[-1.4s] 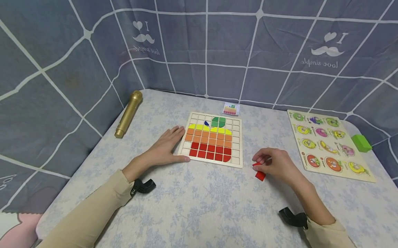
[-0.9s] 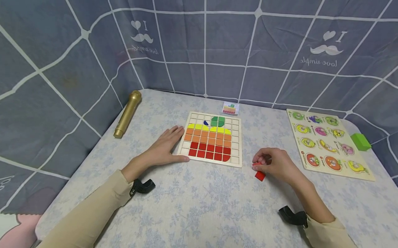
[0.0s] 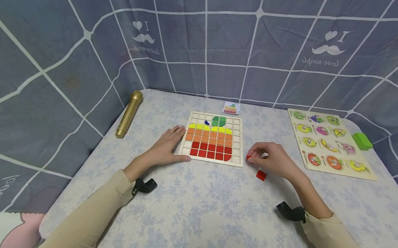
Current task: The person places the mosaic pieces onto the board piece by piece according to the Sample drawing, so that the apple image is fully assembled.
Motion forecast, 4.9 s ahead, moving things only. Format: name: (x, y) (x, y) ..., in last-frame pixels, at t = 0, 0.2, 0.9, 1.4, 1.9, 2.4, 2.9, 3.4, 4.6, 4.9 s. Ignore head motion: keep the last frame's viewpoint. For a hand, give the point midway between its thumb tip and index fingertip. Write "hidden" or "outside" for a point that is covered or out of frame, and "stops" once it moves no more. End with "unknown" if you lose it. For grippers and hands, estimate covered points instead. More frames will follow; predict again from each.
red quarter-circle mosaic piece: (249, 158) (237, 155) (191, 148) (186, 151) stops
red square mosaic piece: (261, 175) (261, 175) (261, 175) (261, 175) (261, 175) (261, 175) (261, 172) (251, 164) (196, 142) (189, 143)
right hand: (246, 160) (235, 154) (190, 147) (184, 149) (202, 152) (247, 164) (257, 175) (248, 165) (190, 144) (185, 144)

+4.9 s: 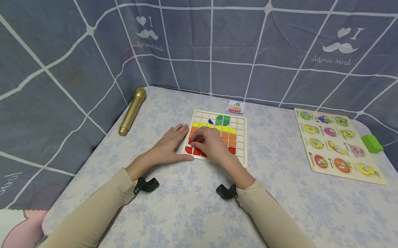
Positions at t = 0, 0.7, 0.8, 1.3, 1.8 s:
right hand: (188, 143) (186, 148) (186, 149) (210, 140) (253, 147)

